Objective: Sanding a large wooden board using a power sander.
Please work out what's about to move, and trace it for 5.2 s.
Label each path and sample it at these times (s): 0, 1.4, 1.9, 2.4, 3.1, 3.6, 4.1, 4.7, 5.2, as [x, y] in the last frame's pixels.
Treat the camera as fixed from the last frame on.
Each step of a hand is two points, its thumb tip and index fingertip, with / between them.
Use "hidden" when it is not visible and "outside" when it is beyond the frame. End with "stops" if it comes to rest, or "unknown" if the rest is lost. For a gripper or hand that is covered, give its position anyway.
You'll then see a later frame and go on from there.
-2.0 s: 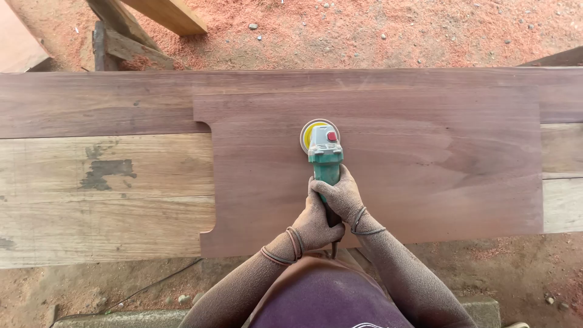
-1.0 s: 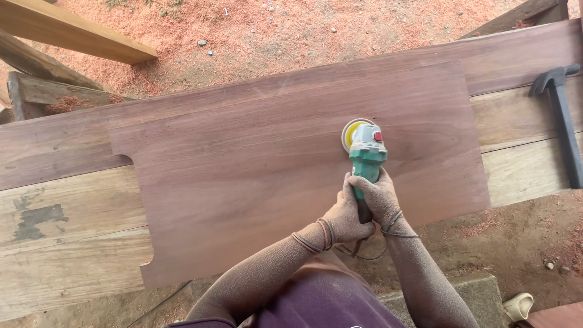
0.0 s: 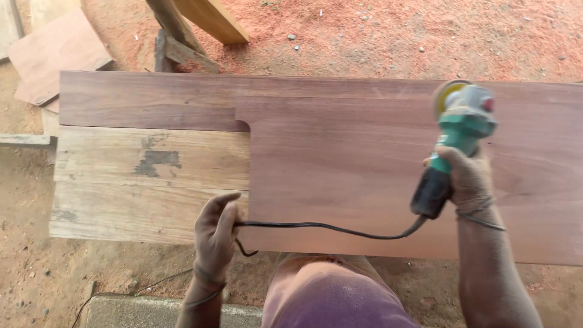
green and black corded disc sander: [455, 146] [270, 145] [260, 146] [254, 147] [276, 146] [307, 146] [354, 148] [408, 155] [457, 159]
left hand: [231, 207]/[238, 195] [279, 186]/[264, 157] [269, 185]/[258, 159] [263, 184]/[252, 158] [286, 186]/[272, 157] [313, 188]/[298, 157] [357, 189]/[345, 165] [381, 193]/[367, 167] [361, 196]/[357, 181]
right hand: [441, 149]/[446, 137] [255, 154]/[269, 142] [246, 155]/[261, 141] [240, 157]/[255, 142] [263, 155]/[277, 143] [293, 154]/[307, 144] [340, 155]/[351, 146] [394, 158]/[401, 152] [444, 158]/[450, 155]

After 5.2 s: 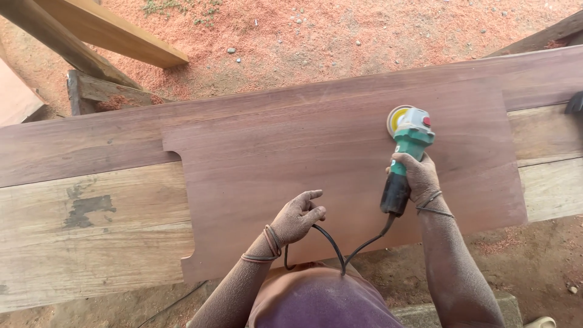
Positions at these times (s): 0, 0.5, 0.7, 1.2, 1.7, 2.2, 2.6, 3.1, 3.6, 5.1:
green and black corded disc sander: [408, 153] [323, 160] [262, 171] [215, 182] [243, 175] [202, 183] [221, 174] [202, 177] [231, 179] [366, 167]
left hand: [323, 209]/[319, 192] [269, 232]/[269, 210] [240, 241]/[236, 214] [210, 253]/[209, 225] [212, 247]/[211, 223] [211, 252]/[204, 222] [210, 252]/[205, 222] [212, 250]/[208, 220] [209, 248]/[205, 219] [224, 244]/[215, 216]
right hand: [396, 155]/[402, 149] [308, 172]/[319, 156] [248, 184]/[260, 164] [201, 198]/[215, 176] [227, 188]/[241, 171] [188, 197]/[202, 179] [205, 187]/[219, 169] [187, 192]/[202, 173] [216, 192]/[230, 174] [351, 174]/[360, 163]

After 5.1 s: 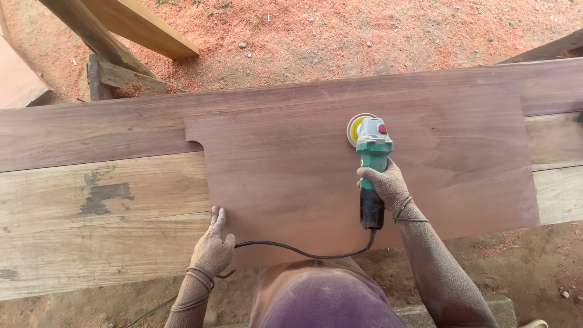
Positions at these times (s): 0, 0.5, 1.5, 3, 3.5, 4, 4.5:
green and black corded disc sander: [373, 164] [420, 155] [216, 150] [220, 151] [214, 156] [209, 160] [235, 154]
left hand: [228, 235]/[220, 208] [229, 236]/[220, 209] [225, 238]/[227, 210] [217, 240]/[221, 211] stops
right hand: [358, 170]/[367, 160] [407, 155]/[413, 151] [202, 163]/[215, 147] [205, 163]/[218, 149] [200, 169]/[214, 153] [194, 172]/[209, 155] [220, 166]/[235, 151]

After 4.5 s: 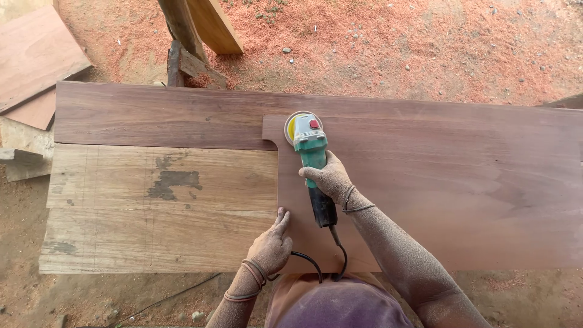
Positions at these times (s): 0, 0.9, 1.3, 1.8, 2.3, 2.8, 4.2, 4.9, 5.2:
green and black corded disc sander: [313, 162] [402, 164] [455, 165] [484, 169] [371, 155] [300, 150] [302, 153] [344, 155] [397, 151]
left hand: [285, 240]/[287, 212] [293, 234]/[290, 208] [294, 232]/[289, 207] [296, 234]/[288, 209] [301, 237]/[297, 210] [301, 240]/[299, 212] [300, 240]/[300, 212] [291, 235]/[289, 208] [289, 233]/[287, 207]
right hand: [300, 171]/[310, 159] [390, 169]/[395, 160] [444, 167]/[446, 161] [473, 166]/[476, 163] [359, 162]/[364, 151] [288, 159]/[296, 145] [290, 162]/[300, 148] [332, 163]/[339, 152] [385, 153]/[389, 146]

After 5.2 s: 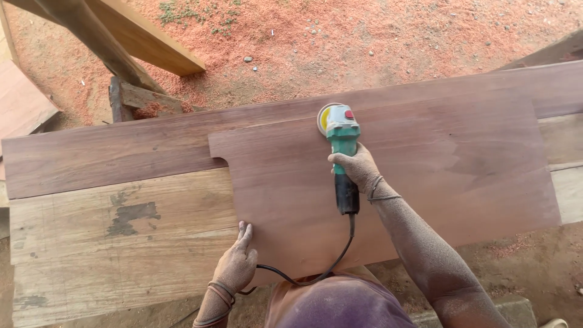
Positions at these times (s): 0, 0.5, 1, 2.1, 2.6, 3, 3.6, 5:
green and black corded disc sander: [343, 151] [421, 144] [318, 156] [325, 154] [384, 145] [417, 143] [349, 147] [362, 141]
right hand: [330, 157]/[337, 147] [409, 143]/[413, 140] [306, 167]/[314, 153] [313, 163]/[321, 150] [372, 150]/[377, 141] [405, 145]/[409, 139] [336, 155]/[344, 143] [349, 146]/[355, 138]

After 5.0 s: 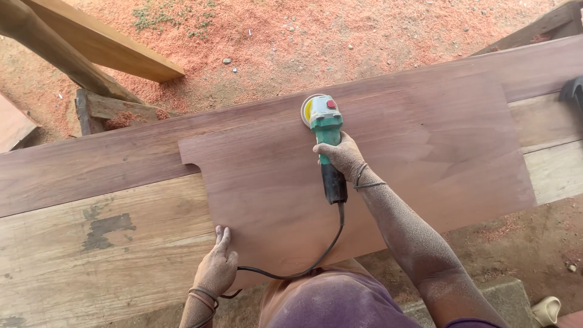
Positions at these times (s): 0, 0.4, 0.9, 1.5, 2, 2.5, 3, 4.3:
green and black corded disc sander: [328, 142] [366, 133] [400, 127] [318, 143] [248, 172] [286, 166] [336, 155] [307, 154]
right hand: [315, 149]/[323, 139] [353, 138]/[359, 130] [387, 127]/[394, 123] [305, 152]/[313, 138] [236, 189]/[250, 167] [275, 179]/[285, 162] [324, 164]/[331, 152] [296, 166]/[304, 150]

